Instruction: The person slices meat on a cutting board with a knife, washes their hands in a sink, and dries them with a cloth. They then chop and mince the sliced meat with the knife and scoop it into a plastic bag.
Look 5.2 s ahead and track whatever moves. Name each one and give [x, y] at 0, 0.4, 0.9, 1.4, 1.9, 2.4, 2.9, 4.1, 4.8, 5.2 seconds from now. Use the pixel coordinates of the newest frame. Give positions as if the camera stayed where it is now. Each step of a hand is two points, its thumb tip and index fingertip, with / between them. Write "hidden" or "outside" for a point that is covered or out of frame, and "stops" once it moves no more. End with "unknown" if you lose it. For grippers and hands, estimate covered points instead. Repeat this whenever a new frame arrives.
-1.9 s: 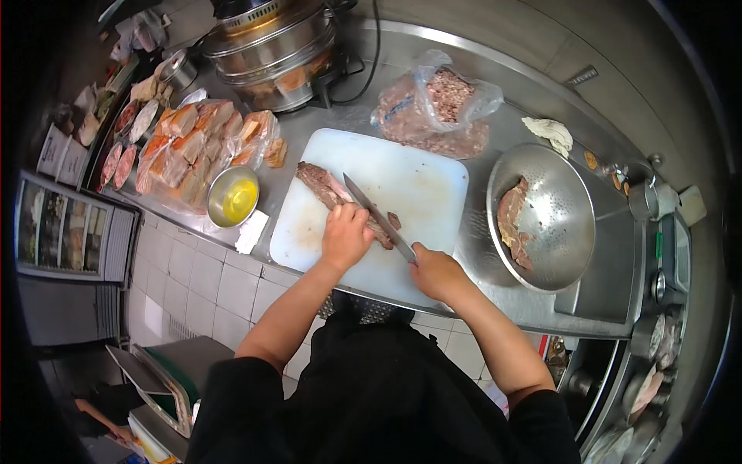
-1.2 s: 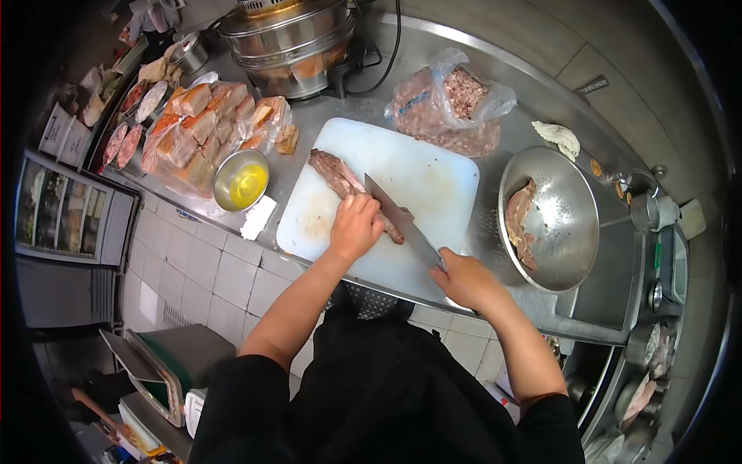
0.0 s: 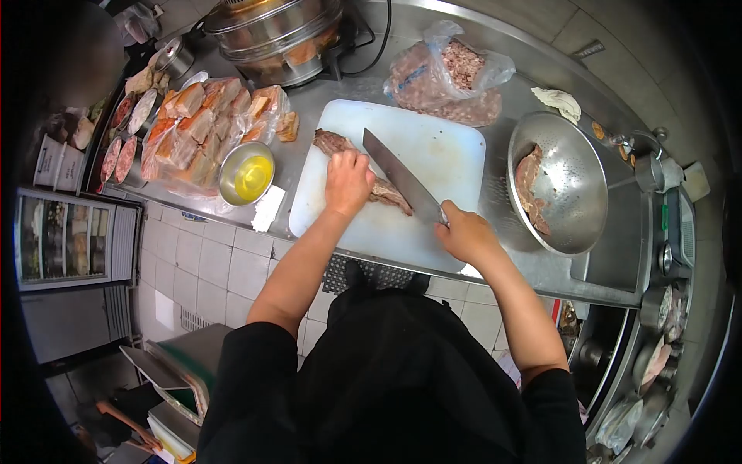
large kitchen knife: [408, 184] [402, 189] [399, 185] [383, 163] [399, 185] [383, 174] [385, 181] [393, 195] [384, 189] [376, 185]
long piece of meat: [362, 173] [357, 168] [356, 166] [354, 169] [370, 188] [368, 182] [366, 182] stops
left hand: [367, 168]/[366, 160] [369, 169]/[367, 159] [370, 169]/[369, 161] [349, 137]/[342, 132] [363, 171]/[362, 162] [364, 166]/[363, 159] [366, 168]/[363, 162] [363, 166]/[361, 159] [349, 160]/[348, 152] [350, 160]/[349, 152]
right hand: [438, 224]/[448, 217] [430, 232]/[439, 222] [418, 220]/[426, 209] [401, 201]/[405, 185] [430, 229]/[432, 202] [402, 217]/[409, 200] [406, 225]/[412, 203] [412, 235]/[420, 224] [411, 235]/[421, 219] [395, 226]/[409, 217]

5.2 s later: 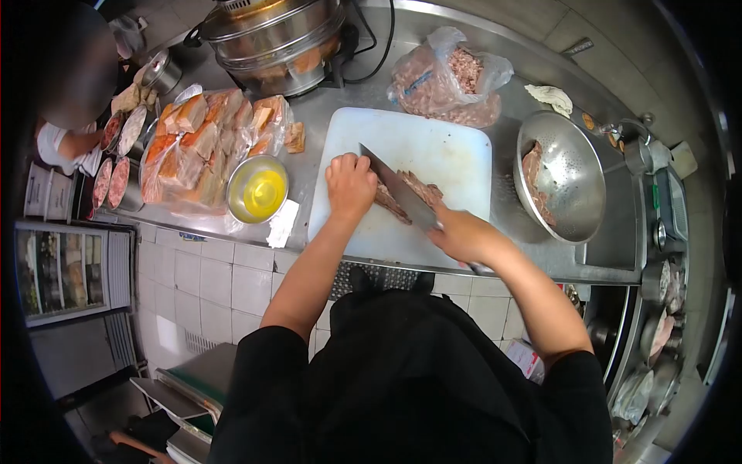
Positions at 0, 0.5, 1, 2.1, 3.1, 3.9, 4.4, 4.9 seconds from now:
large kitchen knife: [405, 194] [399, 185] [382, 178] [411, 206] [400, 200] [379, 169] [360, 177] [377, 178]
left hand: [368, 169]/[367, 162] [365, 170]/[362, 162] [367, 169]/[365, 163] [360, 181]/[360, 172] [359, 183]/[358, 175] [354, 188]/[353, 176] [352, 188]/[351, 177] [351, 191]/[347, 181]
right hand: [429, 232]/[438, 223] [428, 220]/[434, 210] [406, 197]/[411, 173] [450, 243]/[456, 233] [439, 238]/[447, 231] [406, 204]/[409, 185] [386, 217]/[394, 213] [408, 218]/[414, 203]

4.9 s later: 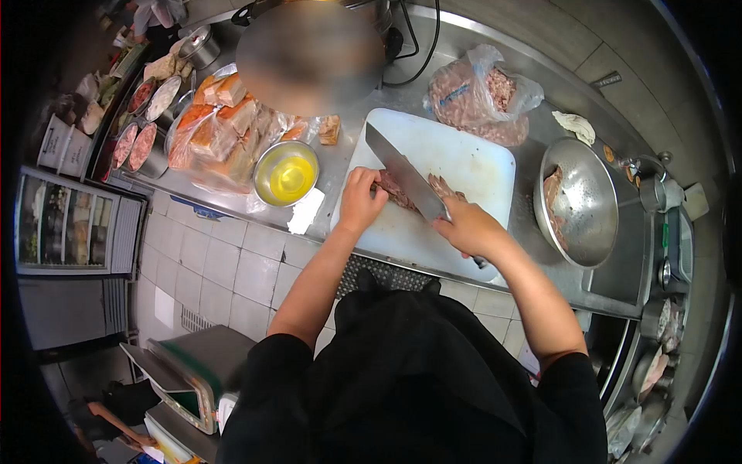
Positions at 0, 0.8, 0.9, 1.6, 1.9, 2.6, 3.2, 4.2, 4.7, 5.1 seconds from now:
large kitchen knife: [410, 177] [382, 170] [384, 169] [408, 199] [389, 180] [499, 202] [499, 202] [488, 191] [476, 171] [492, 189]
long piece of meat: [405, 195] [418, 189] [422, 187] [425, 190] [423, 190] [429, 196] [427, 190] [425, 191] [422, 188] [429, 193]
left hand: [380, 188]/[378, 178] [377, 187]/[376, 177] [376, 184]/[375, 176] [378, 183]/[376, 177] [379, 183]/[376, 178] [455, 181]/[456, 172] [467, 198]/[472, 191] [470, 193]/[471, 193] [468, 194]/[468, 193] [468, 215]/[471, 215]
right hand: [436, 219]/[441, 206] [401, 208]/[407, 199] [404, 206]/[409, 196] [440, 238]/[445, 231] [412, 220]/[418, 217] [506, 246]/[509, 242] [508, 246]/[509, 242] [510, 231]/[505, 224] [493, 211]/[493, 206] [509, 229]/[507, 226]

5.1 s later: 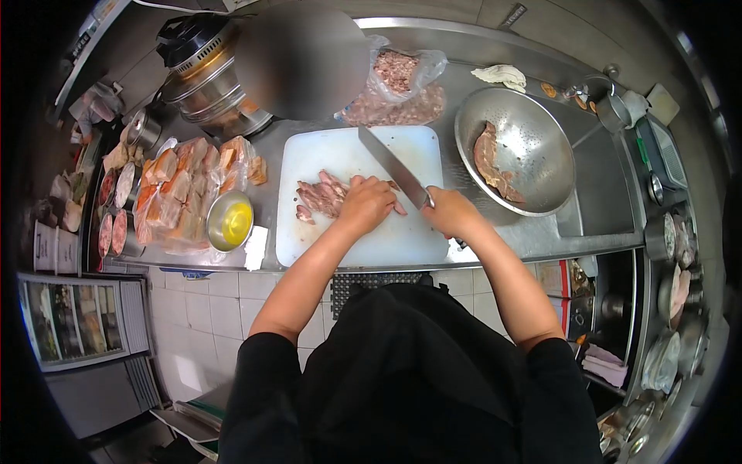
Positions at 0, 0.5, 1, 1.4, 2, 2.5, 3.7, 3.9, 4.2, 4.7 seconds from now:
large kitchen knife: [399, 172] [388, 178] [398, 161] [384, 171] [394, 172] [392, 168] [372, 171] [369, 174] [370, 160] [369, 169]
left hand: [390, 204]/[393, 203] [388, 204]/[390, 201] [362, 178]/[360, 173] [365, 192]/[372, 178] [370, 196]/[378, 186] [370, 192]/[373, 184] [369, 188]/[369, 185] stops
right hand: [429, 204]/[430, 201] [409, 207]/[412, 203] [421, 199]/[422, 191] [414, 205]/[415, 201] [417, 207]/[419, 203] [419, 205]/[423, 206] [400, 200]/[403, 193] [396, 206]/[397, 199] [399, 194]/[402, 189] [399, 202]/[396, 190]

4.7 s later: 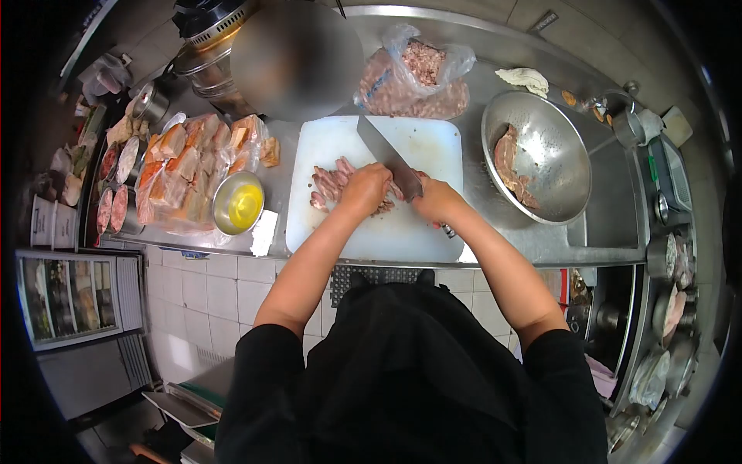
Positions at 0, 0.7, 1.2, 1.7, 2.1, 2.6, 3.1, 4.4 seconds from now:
large kitchen knife: [392, 161] [386, 170] [404, 164] [390, 166] [374, 157] [370, 154] [370, 157] [386, 185]
left hand: [385, 180]/[387, 178] [365, 182]/[373, 171] [376, 176]/[382, 170] [379, 177]/[382, 172] [374, 179]/[379, 175] [375, 180]/[376, 175] [376, 189]/[377, 183] [365, 186]/[364, 184]
right hand: [421, 198]/[417, 184] [418, 206]/[419, 198] [426, 201]/[426, 192] [424, 195]/[427, 187] [401, 183]/[397, 153] [410, 188]/[403, 166] [399, 183]/[393, 154] [430, 215]/[427, 207]

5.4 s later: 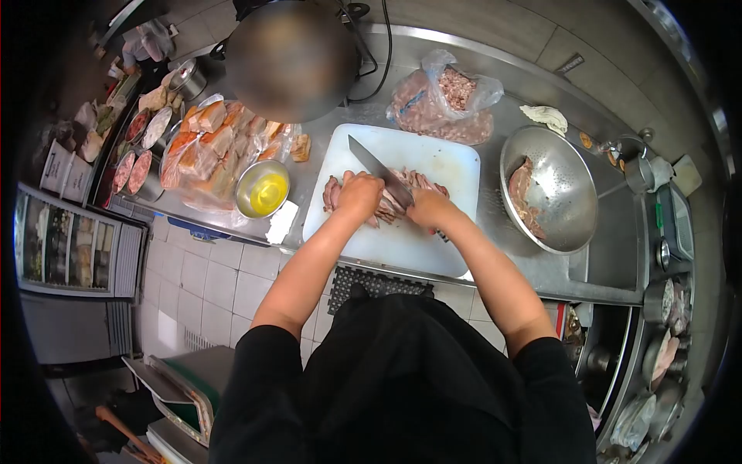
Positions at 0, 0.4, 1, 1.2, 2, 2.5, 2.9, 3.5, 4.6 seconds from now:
large kitchen knife: [384, 175] [379, 166] [391, 167] [385, 183] [413, 178] [408, 191] [402, 182] [387, 169] [377, 169]
left hand: [378, 189]/[376, 190] [379, 189]/[378, 190] [362, 185]/[366, 180] [355, 197]/[365, 183] [384, 190]/[387, 184] [386, 193]/[386, 183] [384, 193]/[384, 184] [382, 190]/[381, 184] [373, 185]/[373, 181]
right hand: [409, 202]/[414, 198] [401, 199]/[408, 194] [410, 194]/[413, 184] [410, 213]/[415, 206] [428, 216]/[432, 211] [432, 229]/[440, 224] [418, 214]/[428, 212] [400, 205]/[411, 200] [397, 206]/[406, 202]

